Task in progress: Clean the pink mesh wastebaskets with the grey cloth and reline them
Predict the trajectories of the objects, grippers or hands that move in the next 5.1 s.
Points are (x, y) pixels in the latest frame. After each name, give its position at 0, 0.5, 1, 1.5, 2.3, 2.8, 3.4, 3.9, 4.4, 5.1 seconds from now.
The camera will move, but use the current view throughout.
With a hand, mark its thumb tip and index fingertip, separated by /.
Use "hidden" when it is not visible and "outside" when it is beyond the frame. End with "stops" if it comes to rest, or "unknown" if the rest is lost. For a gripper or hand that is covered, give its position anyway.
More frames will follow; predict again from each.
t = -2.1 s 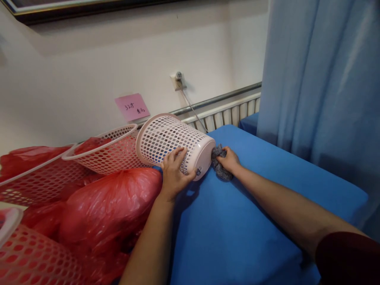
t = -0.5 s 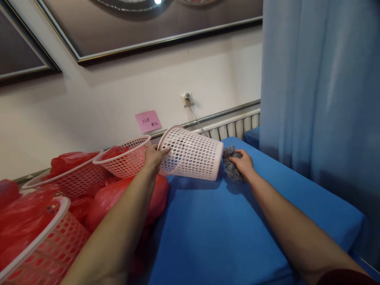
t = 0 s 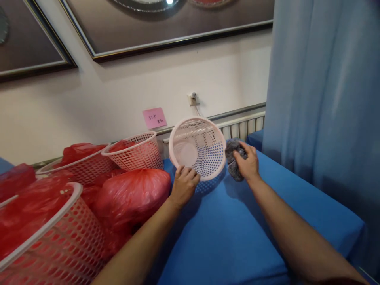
empty pink mesh wastebasket: (196, 149) (208, 158) (202, 161) (192, 161) (194, 161) (195, 160) (197, 160) (197, 160) stops
grey cloth: (235, 159) (212, 178) (199, 188) (199, 197) (210, 182) (203, 193) (205, 192) (211, 172) (200, 180) (210, 179)
left hand: (197, 177)/(200, 179) (194, 205)/(194, 199) (187, 191)/(187, 191) (190, 193)/(188, 191) (182, 189)/(183, 191) (184, 190)/(185, 191) (187, 191)/(188, 192) (195, 194)/(196, 190) (195, 195)/(196, 190) (192, 192)/(192, 192)
right hand: (235, 152)/(238, 144) (216, 189)/(214, 173) (210, 197)/(195, 190) (199, 198)/(195, 186) (216, 190)/(206, 180) (209, 199)/(201, 184) (211, 196)/(201, 186) (211, 175)/(213, 167) (204, 192)/(202, 185) (218, 188)/(208, 184)

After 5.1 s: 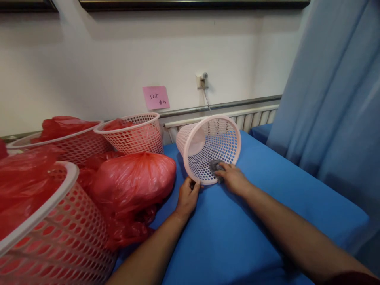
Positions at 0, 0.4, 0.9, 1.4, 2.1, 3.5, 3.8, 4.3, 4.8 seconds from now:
grey cloth: (217, 168) (207, 177) (211, 174) (211, 174) (210, 176) (209, 172) (205, 175) (205, 173) (211, 173)
left hand: (201, 180)/(200, 180) (204, 182)/(203, 179) (207, 183)/(205, 180) (203, 181)/(202, 179) (203, 181)/(203, 179) (202, 180)/(200, 178) (199, 179)/(198, 178) (203, 182)/(202, 178) (190, 176)/(189, 179)
right hand: (225, 177)/(215, 172) (215, 189)/(205, 175) (217, 185)/(207, 173) (218, 183)/(209, 174) (219, 184)/(208, 177) (209, 184)/(210, 170) (215, 185)/(206, 174) (213, 186)/(205, 171) (223, 178)/(214, 173)

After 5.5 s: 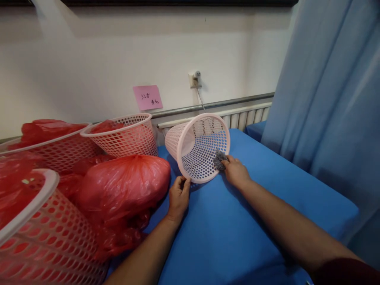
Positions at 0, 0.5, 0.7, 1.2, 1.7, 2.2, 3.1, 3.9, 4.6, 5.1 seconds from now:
grey cloth: (220, 162) (216, 164) (213, 168) (215, 164) (220, 162) (220, 159) (203, 178) (224, 157) (211, 169) (216, 164)
right hand: (225, 169)/(219, 165) (221, 172)/(213, 169) (221, 174)/(213, 161) (223, 170)/(214, 165) (226, 168)/(219, 162) (227, 165)/(219, 161) (212, 182)/(203, 172) (230, 164)/(223, 157) (218, 177)/(211, 168) (223, 171)/(218, 162)

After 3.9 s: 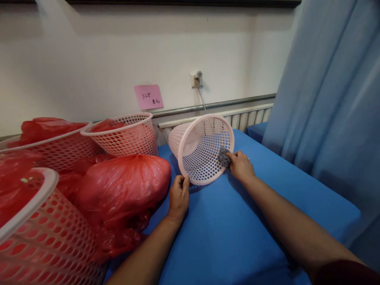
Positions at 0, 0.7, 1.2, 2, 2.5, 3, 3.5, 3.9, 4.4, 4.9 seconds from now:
grey cloth: (224, 158) (211, 170) (216, 165) (206, 177) (206, 178) (209, 173) (219, 163) (227, 157) (220, 165) (206, 179)
left hand: (188, 177)/(189, 181) (191, 179)/(192, 179) (195, 181)/(194, 182) (198, 184)/(197, 181) (200, 184)/(199, 181) (199, 184)/(199, 182) (198, 183)/(198, 180) (194, 181)/(195, 183) (198, 184)/(197, 183) (200, 186)/(200, 183)
right hand: (230, 165)/(224, 157) (219, 177)/(212, 168) (224, 172)/(218, 163) (214, 182)/(206, 172) (212, 186)/(205, 175) (217, 180)/(210, 170) (225, 170)/(220, 162) (231, 165)/(227, 156) (227, 171)/(221, 161) (214, 183)/(206, 173)

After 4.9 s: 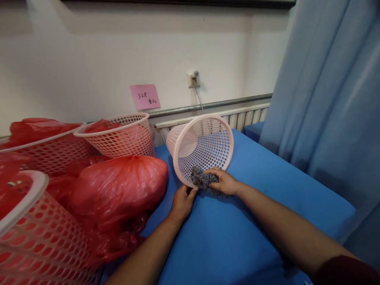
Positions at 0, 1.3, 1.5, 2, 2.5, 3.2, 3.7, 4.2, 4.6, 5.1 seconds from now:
grey cloth: (204, 179) (222, 160) (214, 168) (217, 165) (224, 157) (208, 172) (214, 167) (223, 159) (221, 163) (214, 167)
left hand: (198, 186)/(198, 184) (192, 182)/(191, 184) (196, 184)/(195, 183) (193, 182)/(193, 183) (186, 180)/(185, 182) (194, 183)/(193, 182) (195, 184)/(194, 183) (192, 182)/(191, 183) (189, 180)/(189, 182) (193, 182)/(192, 182)
right hand: (212, 183)/(204, 173) (229, 167)/(220, 160) (223, 172)/(216, 164) (225, 170)/(218, 163) (230, 165)/(225, 156) (218, 177)/(210, 169) (224, 171)/(216, 164) (230, 166)/(223, 159) (226, 169)/(220, 160) (223, 171)/(216, 163)

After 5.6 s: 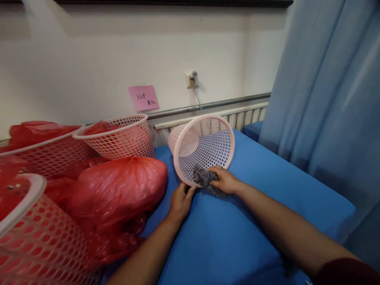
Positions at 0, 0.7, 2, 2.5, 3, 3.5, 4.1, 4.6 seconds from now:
grey cloth: (205, 177) (220, 160) (208, 175) (203, 178) (205, 178) (212, 169) (212, 171) (218, 163)
right hand: (213, 181)/(206, 171) (228, 166)/(220, 159) (216, 179)/(207, 170) (208, 188)/(201, 174) (213, 183)/(206, 171) (219, 175)/(213, 165) (219, 177)/(212, 168) (224, 170)/(219, 160)

